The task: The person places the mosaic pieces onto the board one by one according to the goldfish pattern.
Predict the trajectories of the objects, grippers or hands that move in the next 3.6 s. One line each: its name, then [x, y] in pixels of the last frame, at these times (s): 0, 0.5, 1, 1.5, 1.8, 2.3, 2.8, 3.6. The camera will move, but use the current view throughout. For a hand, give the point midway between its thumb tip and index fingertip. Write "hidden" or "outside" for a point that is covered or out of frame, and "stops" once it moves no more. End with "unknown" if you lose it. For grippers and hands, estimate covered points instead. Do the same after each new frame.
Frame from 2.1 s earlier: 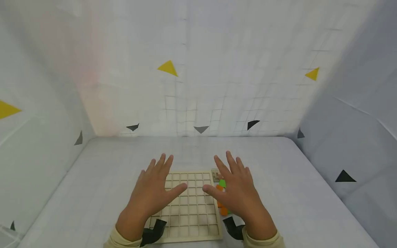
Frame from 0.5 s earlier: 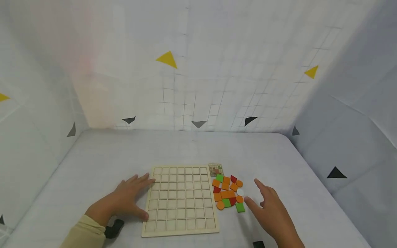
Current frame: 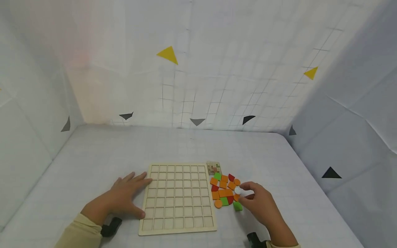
orange round mosaic piece: [236, 198] [236, 198] [237, 199] [238, 197] [232, 188] [176, 184] [155, 179] [152, 184]
right hand: [242, 194] [240, 198] [239, 200] [238, 201] [231, 195] [178, 187] [156, 184] [157, 187]

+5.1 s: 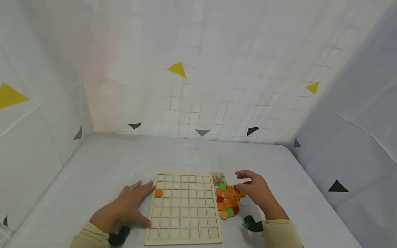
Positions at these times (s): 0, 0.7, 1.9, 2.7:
orange round mosaic piece: [243, 194] [243, 194] [243, 194] [217, 182]
right hand: [239, 180] [247, 192] [245, 195] [221, 185]

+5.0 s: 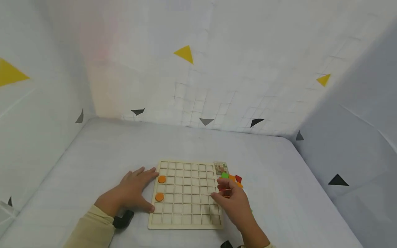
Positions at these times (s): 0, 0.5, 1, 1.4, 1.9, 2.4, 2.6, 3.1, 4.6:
orange round mosaic piece: hidden [225, 203] [223, 203] [223, 202] [224, 203] [223, 208] [224, 208] [225, 205] [167, 206]
right hand: [217, 187] [230, 203] [227, 202] [224, 202] [224, 203] [226, 210] [226, 212] [226, 208] [169, 210]

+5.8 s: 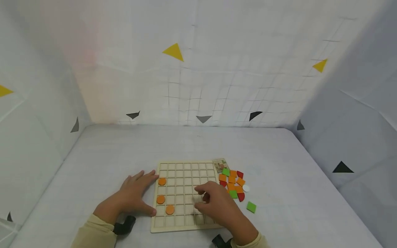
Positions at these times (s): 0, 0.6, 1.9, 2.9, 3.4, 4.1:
red quarter-circle mosaic piece: [241, 197] [241, 197] [239, 200] [237, 197] [200, 201] [180, 207]
right hand: [199, 198] [244, 191] [242, 201] [237, 200] [202, 204] [183, 213]

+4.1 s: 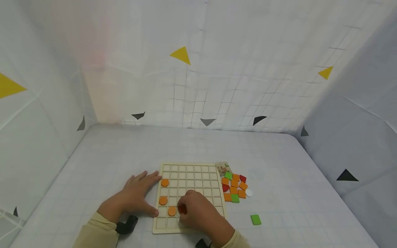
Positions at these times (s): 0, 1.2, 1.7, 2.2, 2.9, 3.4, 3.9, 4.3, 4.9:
white round eye piece: [249, 193] [249, 193] [249, 192] [248, 192] [233, 187] [211, 211] [211, 211] [209, 209] [202, 208]
right hand: [185, 215] [193, 205] [244, 193] [251, 193] [235, 187] [216, 202] [211, 216] [209, 212] [205, 204]

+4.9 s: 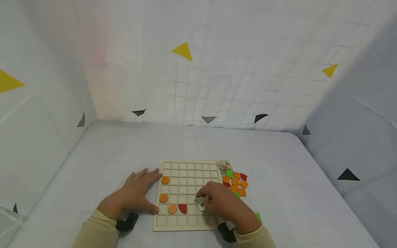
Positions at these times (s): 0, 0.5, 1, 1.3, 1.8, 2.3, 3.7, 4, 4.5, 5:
white round eye piece: [202, 206] [202, 206] [201, 204] [193, 196] [182, 199] stops
right hand: [205, 203] [203, 209] [203, 211] [196, 201] [183, 203] [182, 204] [231, 191] [229, 195] [230, 196] [230, 191]

